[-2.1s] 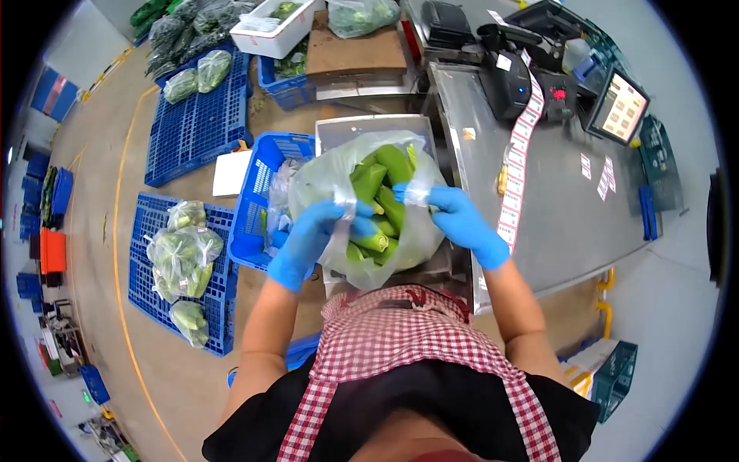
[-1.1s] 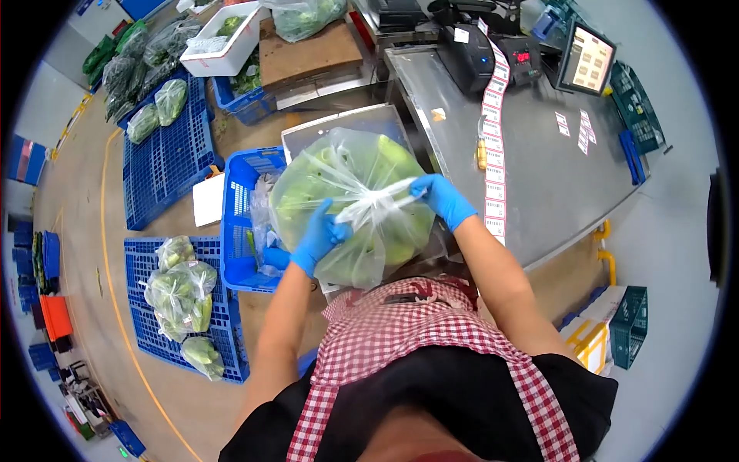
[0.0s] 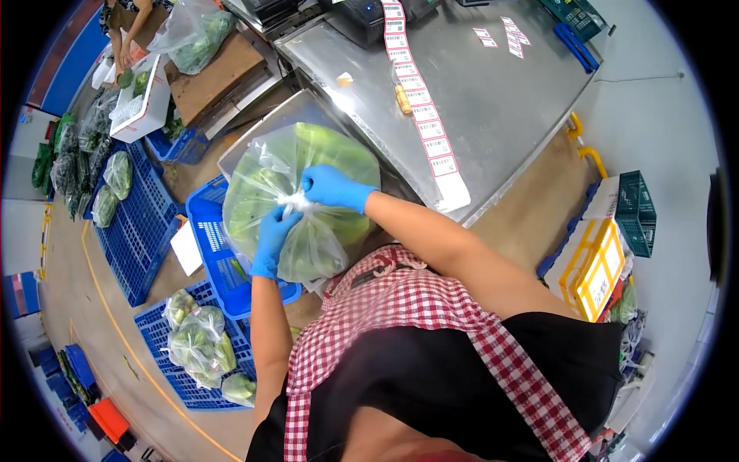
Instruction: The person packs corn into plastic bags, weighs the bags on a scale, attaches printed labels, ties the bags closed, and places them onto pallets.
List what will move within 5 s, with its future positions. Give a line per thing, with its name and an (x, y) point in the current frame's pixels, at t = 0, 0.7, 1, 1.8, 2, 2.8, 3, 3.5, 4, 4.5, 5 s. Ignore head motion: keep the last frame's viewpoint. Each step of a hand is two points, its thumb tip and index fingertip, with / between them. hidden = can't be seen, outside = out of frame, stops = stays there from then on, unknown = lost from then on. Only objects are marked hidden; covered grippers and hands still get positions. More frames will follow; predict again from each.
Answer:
long strip of printed labels: (420, 104) (425, 113) (430, 115) (433, 120) (434, 117) (415, 111) stops
red-bordered barcode label: (443, 165) (443, 165) (443, 165) (443, 165) (449, 168) (322, 116) (280, 151) (223, 208) stops
left hand: (293, 213)/(292, 209) (375, 203)/(384, 201) (445, 181)/(441, 188) (456, 185)/(455, 181) (453, 191)/(452, 183) (400, 197)/(387, 190) (330, 232)/(321, 225) (283, 239)/(263, 231) (275, 228)/(276, 235) (298, 242)/(301, 244) (292, 389)/(299, 384)
right hand: (310, 191)/(308, 187) (459, 190)/(467, 197) (467, 187)/(466, 195) (477, 157)/(478, 156) (462, 167)/(460, 160) (337, 117)/(333, 114) (203, 186)/(203, 185) (275, 187)/(265, 178) (308, 201)/(312, 195) (304, 217)/(296, 205) (297, 224)/(304, 218)

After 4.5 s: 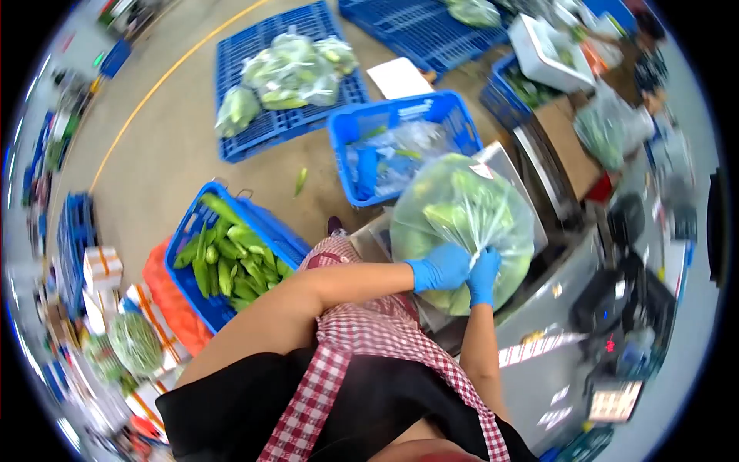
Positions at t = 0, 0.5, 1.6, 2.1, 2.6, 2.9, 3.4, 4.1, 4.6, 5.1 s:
large clear bag of corn: (462, 231) (461, 229) (381, 147) (314, 58) (254, 54) (238, 61) stops
red-bordered barcode label: (482, 170) (478, 168) hidden hidden (215, 63) hidden hidden hidden hidden hidden
left hand: (465, 270)/(458, 267) (260, 195)/(264, 202) (223, 140)/(224, 145) (180, 141)/(183, 143) (199, 178)/(202, 180) (208, 157)/(212, 158) (224, 104)/(224, 107) (389, 185)/(389, 190) (436, 259)/(437, 262) (431, 414)/(428, 410)
right hand: (468, 259)/(479, 253) (465, 254)/(467, 260) (364, 140)/(359, 154) (286, 30)/(298, 33) (233, 48)/(236, 48) (264, 102)/(267, 105) (309, 143)/(309, 147) (256, 288)/(256, 288) (286, 342)/(284, 342) (440, 430)/(439, 426)

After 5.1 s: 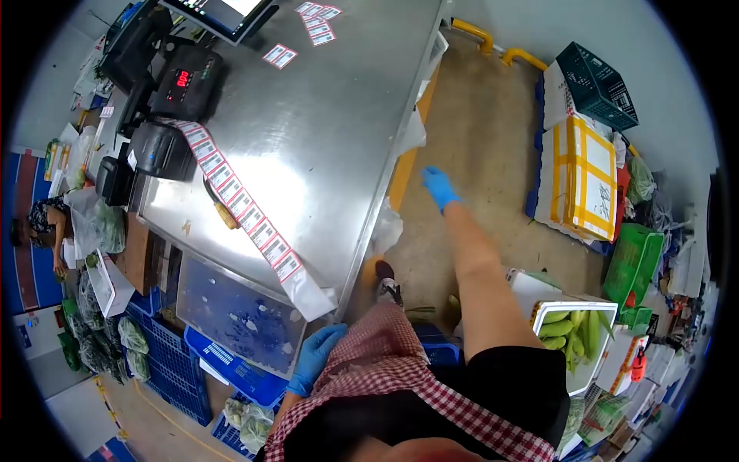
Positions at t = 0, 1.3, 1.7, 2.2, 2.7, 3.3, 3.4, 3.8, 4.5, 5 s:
smaller clear plastic bag: hidden (417, 136) (420, 153) (435, 271) (404, 459) outside outside outside (416, 453) (415, 460)
left hand: (333, 335)/(339, 328) (394, 249)/(394, 241) (429, 330)/(425, 319) (425, 385)/(420, 370) (448, 430)/(446, 430) outside (443, 453)/(459, 457) outside (449, 461)/(443, 457) (442, 457)/(433, 454)
right hand: (422, 171)/(421, 169) (426, 126)/(433, 132) (428, 122)/(442, 125) (435, 342)/(440, 331) (410, 437)/(416, 431) outside outside outside (360, 455)/(350, 454) (380, 450)/(367, 453)

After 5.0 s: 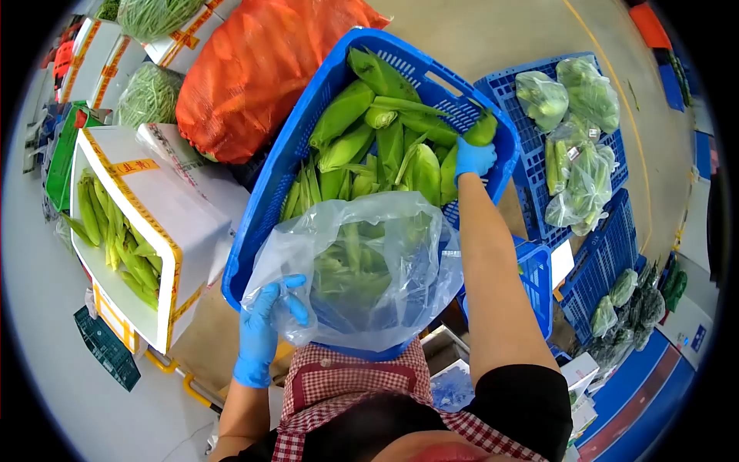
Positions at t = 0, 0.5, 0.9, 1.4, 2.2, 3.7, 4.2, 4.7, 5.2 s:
smaller clear plastic bag: (358, 271) (346, 261) (335, 260) (319, 260) (281, 248) (276, 245) (272, 245) (280, 238) (287, 233)
ear of corn in green husk: (480, 129) (444, 225) (341, 248) (341, 248) hidden hidden hidden hidden hidden
ear of corn in green husk: (426, 173) (426, 173) (426, 165) (447, 202) hidden hidden hidden hidden hidden
ear of corn in green husk: hidden hidden hidden hidden (301, 103) (363, 126) (290, 241) stops
ear of corn in green husk: hidden hidden hidden hidden hidden hidden (353, 138) (365, 150) hidden
left hand: (275, 285)/(300, 280) (281, 265)/(303, 271) (282, 272)/(305, 285) (258, 261)/(276, 238) (247, 279)/(246, 227) (251, 316)/(261, 272) (241, 309)/(242, 251) (247, 311)/(255, 261) (254, 317)/(253, 249)
right hand: (458, 136)/(484, 142) (449, 223)/(448, 179) (413, 180)/(435, 178) (418, 223)/(422, 158) (349, 267)/(344, 231) (370, 122)/(375, 117) (355, 226)/(354, 209) (383, 144)/(373, 148) (365, 101)/(378, 80)

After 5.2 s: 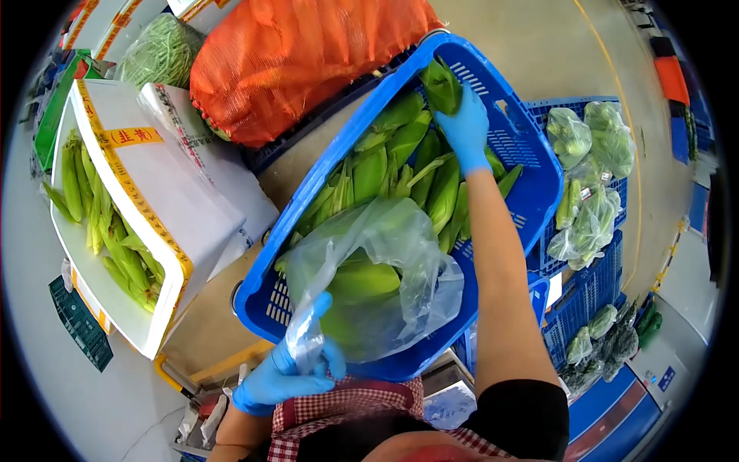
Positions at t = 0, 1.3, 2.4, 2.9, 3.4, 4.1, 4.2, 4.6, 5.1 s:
smaller clear plastic bag: (372, 280) (352, 291) outside outside outside outside outside outside outside
ear of corn in green husk: (443, 191) (447, 227) hidden hidden hidden hidden hidden hidden hidden
left hand: (332, 386)/(314, 291) (309, 370)/(309, 304) unknown
right hand: (439, 116)/(458, 97) (426, 276)/(421, 229) outside outside outside outside outside outside outside

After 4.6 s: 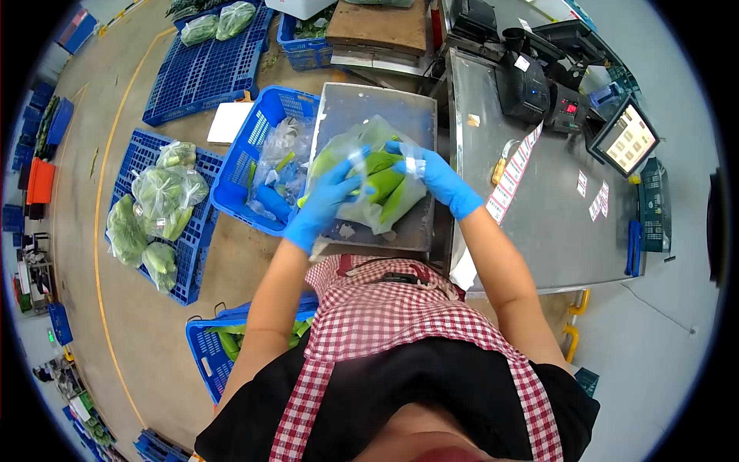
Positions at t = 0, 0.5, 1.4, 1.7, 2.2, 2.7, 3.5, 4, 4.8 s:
smaller clear plastic bag: (367, 176) (375, 168) (378, 166) (382, 172) (378, 179) (378, 179) (378, 179) (366, 183) (315, 196)
long strip of printed labels: (508, 185) (508, 185) (508, 185) (508, 185) (508, 185) (503, 207) (506, 187) (512, 172) hidden
red-bordered barcode label: hidden hidden hidden (483, 238) (483, 238) (487, 240) (518, 194) hidden hidden
left hand: (360, 179)/(365, 157) (381, 167)/(383, 164) (368, 152)/(370, 137) (381, 168)/(381, 167) (341, 157)/(339, 155) (483, 248)/(482, 250) (479, 251)/(478, 245) (343, 274)/(343, 273) (355, 394)/(358, 394)
right hand: (396, 167)/(387, 154) (426, 149)/(426, 155) (424, 142)/(412, 143) (402, 158)/(401, 158) (454, 201)/(454, 191) (494, 253)/(489, 258) (521, 193)/(518, 196) (405, 165)/(408, 162) (290, 150)/(292, 146)

